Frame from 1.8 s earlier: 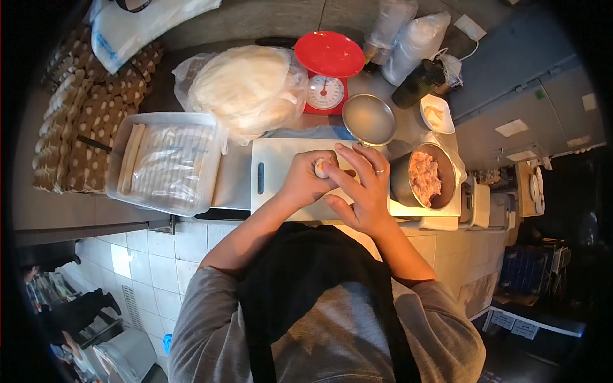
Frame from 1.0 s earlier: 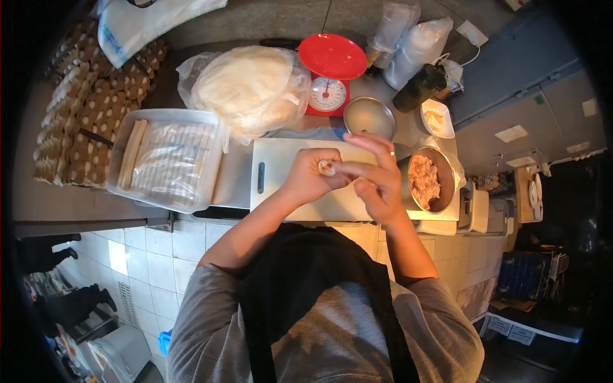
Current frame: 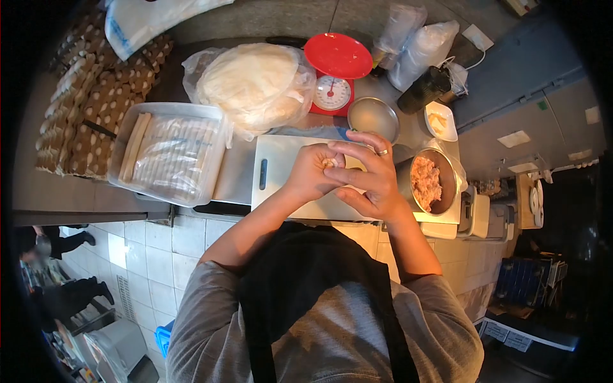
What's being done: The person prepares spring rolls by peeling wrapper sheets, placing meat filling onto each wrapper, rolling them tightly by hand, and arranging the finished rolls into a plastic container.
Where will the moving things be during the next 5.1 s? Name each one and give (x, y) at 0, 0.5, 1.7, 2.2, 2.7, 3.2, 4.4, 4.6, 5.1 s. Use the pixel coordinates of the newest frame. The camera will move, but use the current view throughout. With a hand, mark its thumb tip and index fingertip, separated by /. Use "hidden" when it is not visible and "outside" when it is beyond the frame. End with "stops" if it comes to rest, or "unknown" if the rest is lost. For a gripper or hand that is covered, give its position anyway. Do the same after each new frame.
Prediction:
finished spring roll: (329, 165) (329, 166) (317, 186) (306, 185) (150, 142) (139, 145) stops
left hand: (349, 176)/(334, 173) (349, 172)/(333, 171) (295, 188)/(292, 181) (291, 185)/(286, 178) (112, 186)/(110, 180) (120, 170)/(121, 167) (150, 152)/(152, 143) (184, 145)/(186, 137) (238, 85)/(237, 68)
right hand: (334, 194)/(334, 174) (345, 178)/(339, 164) (344, 196)/(340, 186) (329, 197)/(323, 181) (143, 135)/(146, 132) (132, 143)/(138, 147) (233, 97)/(233, 89) (241, 83)/(243, 82) (251, 60)/(254, 63)

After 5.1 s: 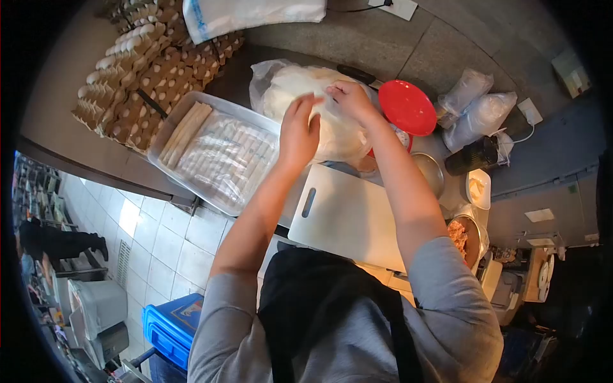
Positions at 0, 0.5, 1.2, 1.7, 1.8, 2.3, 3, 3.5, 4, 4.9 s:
thin round wrapper sheet: (316, 110) (395, 60) (365, 236) (353, 218) (353, 218) (352, 217) (362, 219) stops
portion of minced meat filling: hidden hidden hidden hidden hidden hidden hidden (458, 231) (466, 239) (459, 125)
left hand: (316, 115)/(320, 98) (308, 107)/(309, 94) (354, 206)/(352, 196) (327, 203)/(333, 186) (324, 204)/(329, 187) (322, 202)/(327, 181) (358, 222)/(366, 203) (448, 247)/(444, 225) (448, 245)/(442, 225) (327, 229)/(317, 206)
right hand: (329, 90)/(330, 93) (429, 51)/(423, 49) (411, 217)/(410, 220) (394, 219)/(407, 212) (392, 222)/(403, 214) (389, 236)/(395, 232) (456, 246)/(459, 237) (455, 227)/(454, 222) (461, 254)/(462, 239) (466, 123)/(468, 110)

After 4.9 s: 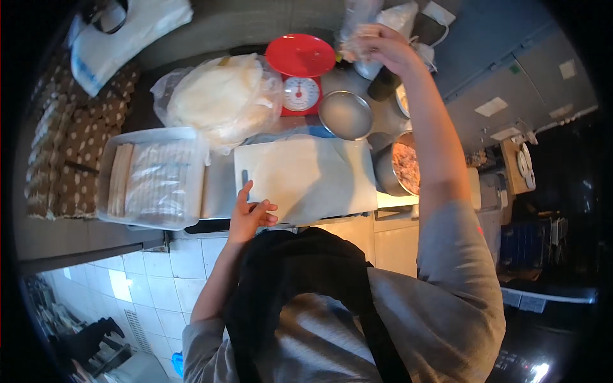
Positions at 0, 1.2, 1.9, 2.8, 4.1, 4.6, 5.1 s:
portion of minced meat filling: (352, 46) (290, 55) (308, 172) (305, 172) (308, 175) (288, 176) (306, 171)
left hand: (265, 201)/(250, 185) (247, 194)/(243, 180) (301, 182)/(305, 168) (301, 185)/(304, 154) (271, 194)/(276, 170) (282, 181)/(281, 172) (301, 184)/(303, 168)
right hand: (357, 40)/(357, 29) (286, 66)/(288, 49) (316, 179)/(313, 171) (315, 180)/(317, 177) (334, 182)/(333, 165) (302, 181)/(300, 174) (314, 180)/(314, 177)

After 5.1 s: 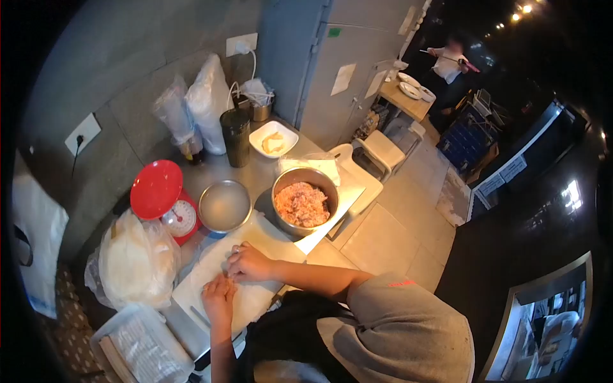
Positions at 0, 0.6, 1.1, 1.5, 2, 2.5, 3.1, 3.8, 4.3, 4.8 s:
portion of minced meat filling: (228, 278) (242, 265) (240, 268) (244, 265) (240, 270) (239, 271) (235, 277) (236, 275) (240, 269) (245, 265)
left hand: (233, 289)/(224, 276) (242, 274)/(235, 261) (252, 266)/(245, 251) (240, 275)/(234, 265) (224, 293)/(220, 285) (219, 303)/(212, 292) (216, 311)/(208, 300) (214, 309)/(208, 299) (223, 291)/(218, 282) (234, 283)/(229, 272)
right hand: (238, 280)/(236, 279) (253, 265)/(250, 260) (259, 263)/(253, 254) (257, 261)/(251, 253) (257, 263)/(250, 253) (260, 262)/(252, 252) (256, 262)/(250, 255) stops

